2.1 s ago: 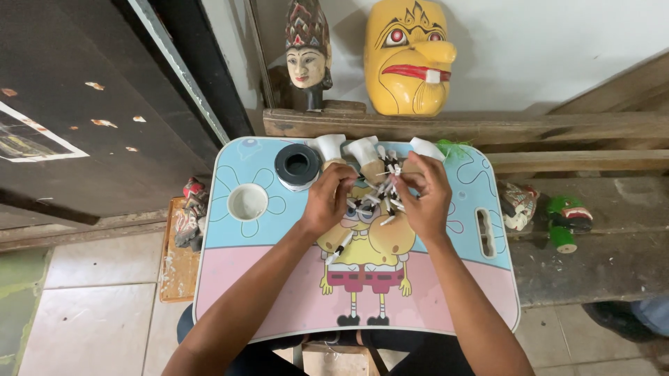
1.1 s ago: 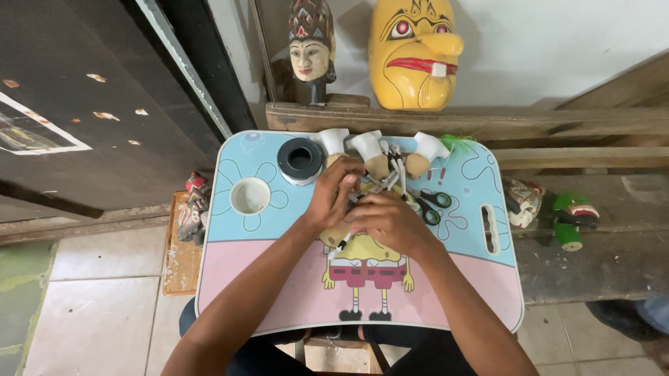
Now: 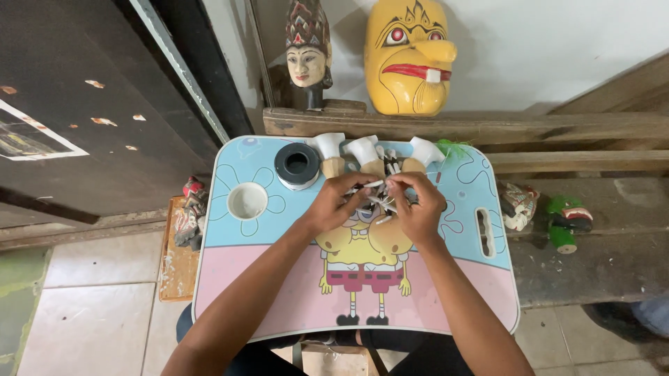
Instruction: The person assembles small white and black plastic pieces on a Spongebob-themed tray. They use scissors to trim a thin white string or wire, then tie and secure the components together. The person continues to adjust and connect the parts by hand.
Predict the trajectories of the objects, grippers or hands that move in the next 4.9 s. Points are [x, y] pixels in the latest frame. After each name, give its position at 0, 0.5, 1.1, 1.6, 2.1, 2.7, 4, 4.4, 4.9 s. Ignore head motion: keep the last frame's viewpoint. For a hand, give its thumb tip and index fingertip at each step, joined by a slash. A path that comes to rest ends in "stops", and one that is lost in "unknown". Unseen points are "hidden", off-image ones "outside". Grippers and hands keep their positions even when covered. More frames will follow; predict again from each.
right hand: [391, 180]/[390, 179] [385, 181]/[385, 179] [385, 180]/[385, 178] [385, 181]/[384, 180] [384, 181]/[384, 180] [384, 181]/[383, 180] [381, 183]/[381, 180] [383, 189]/[384, 181] [379, 190]/[380, 182]

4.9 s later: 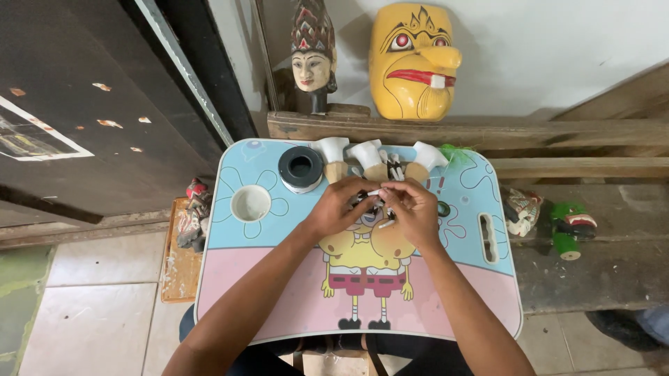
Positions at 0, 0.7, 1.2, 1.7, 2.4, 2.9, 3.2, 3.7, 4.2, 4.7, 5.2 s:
white and black puppet arm piece: [384, 211] [391, 205] [364, 216] [364, 216] [368, 208] [369, 213] [369, 212] [370, 211] stops
white and black puppet arm piece: [372, 193] [368, 196] [362, 184] [368, 179] [379, 186] [375, 176] [374, 173] [374, 171] [376, 173] stops
left hand: [375, 199]/[379, 188] [373, 201]/[377, 193] [370, 195]/[367, 187] [372, 190]/[369, 176] [373, 200]/[375, 183] [373, 195]/[375, 196] [371, 194]/[375, 197] [372, 194]/[373, 197] [369, 192]/[376, 191] [372, 195]/[375, 192] [371, 201]/[370, 191]
right hand: [381, 193]/[383, 185] [421, 176]/[416, 175] [393, 188]/[388, 188] [374, 197]/[372, 193] [378, 195]/[380, 193] [377, 196]/[373, 192] [380, 195]/[378, 181] [378, 194]/[375, 185] [379, 191]/[377, 186] [382, 193]/[379, 189] [382, 193]/[379, 192]

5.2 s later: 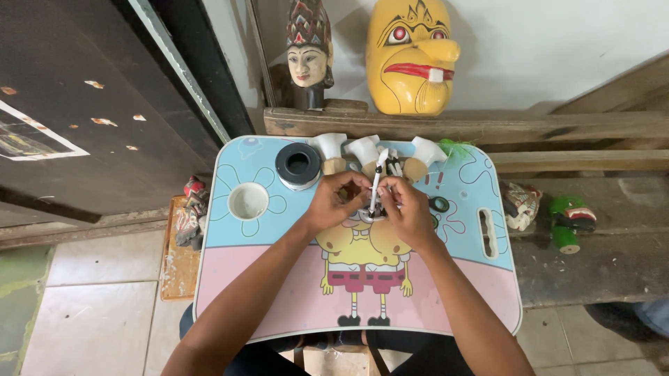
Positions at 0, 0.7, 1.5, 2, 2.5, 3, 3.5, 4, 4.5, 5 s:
white and black puppet arm piece: [378, 169] [375, 171] [376, 170] [382, 166] [382, 166] [374, 167] [369, 169] [373, 169] [381, 183] [377, 192]
black spool of white string: [298, 165] [298, 165] [298, 165] [264, 146] stops

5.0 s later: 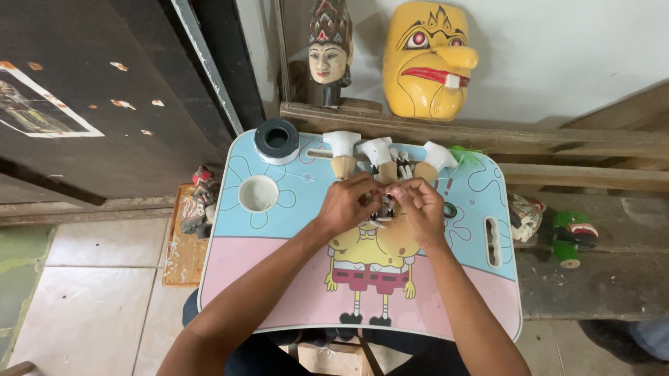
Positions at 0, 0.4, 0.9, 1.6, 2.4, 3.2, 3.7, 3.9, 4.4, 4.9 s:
white and black puppet arm piece: [388, 195] [392, 173] [393, 174] [393, 176] [394, 179] [381, 182] [386, 183] [383, 182] [380, 181] [380, 177]
right hand: [396, 191]/[395, 192] [399, 186]/[400, 178] [392, 190]/[392, 183] [396, 187]/[394, 183] [377, 203]/[375, 201] [400, 189]/[397, 185] [400, 189]/[399, 184] [408, 186]/[405, 185] [392, 193]/[390, 189] [393, 193]/[391, 189]

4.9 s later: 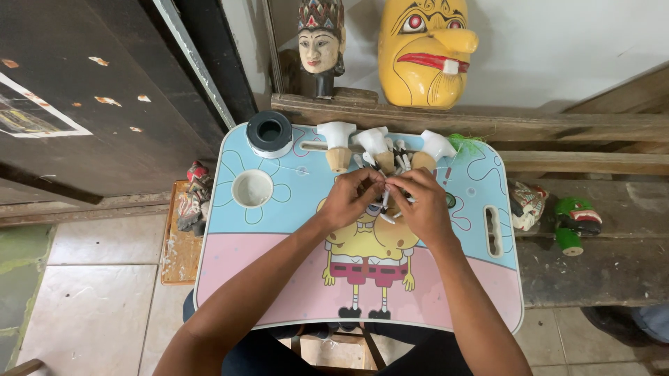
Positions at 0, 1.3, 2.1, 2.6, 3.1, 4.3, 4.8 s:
white and black puppet arm piece: [376, 168] [375, 170] [383, 175] [392, 161] [383, 165] [392, 164] [385, 165]
left hand: [379, 187]/[382, 187] [386, 190]/[384, 184] [367, 175]/[372, 182] [368, 174]/[375, 179] [389, 185]/[388, 183] [382, 185]/[383, 195] [387, 194]/[385, 201]
right hand: [389, 184]/[387, 180] [391, 181]/[387, 182] [404, 179]/[403, 177] [403, 179]/[407, 178] [396, 181]/[399, 182] [395, 185]/[388, 171] [396, 184]/[387, 175]

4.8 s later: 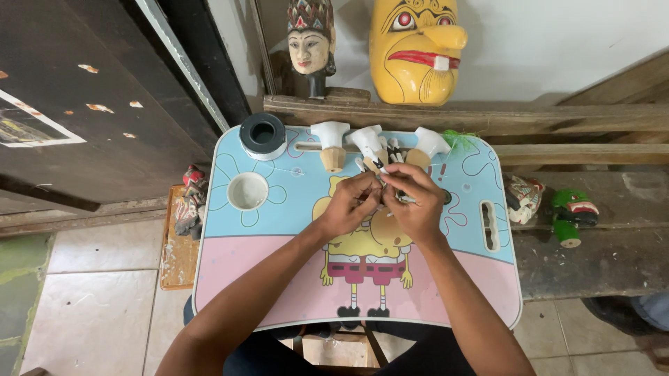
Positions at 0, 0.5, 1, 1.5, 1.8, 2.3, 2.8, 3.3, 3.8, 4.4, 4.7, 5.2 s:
white and black puppet arm piece: [384, 203] [387, 200] [396, 197] [394, 196] [395, 196] [393, 195] [392, 195] [389, 189] [395, 184] [394, 182] [394, 183] [393, 178]
white and black puppet arm piece: [378, 165] [393, 158] [397, 155] [392, 159] stops
black and green scissors: [446, 198] [439, 199] [431, 200] [424, 201] [427, 200] [428, 201] [415, 205] [391, 209] [391, 202] stops
left hand: [381, 193]/[379, 200] [381, 184]/[381, 186] [376, 179]/[382, 176] [376, 178]/[375, 176] stops
right hand: [389, 183]/[380, 174] [396, 179]/[389, 169] [393, 180]/[390, 157] [430, 196]/[423, 187] [440, 210]/[432, 190] [438, 216]/[434, 193] [413, 226]/[408, 191] [384, 214]/[380, 218] [384, 212]/[382, 208] stops

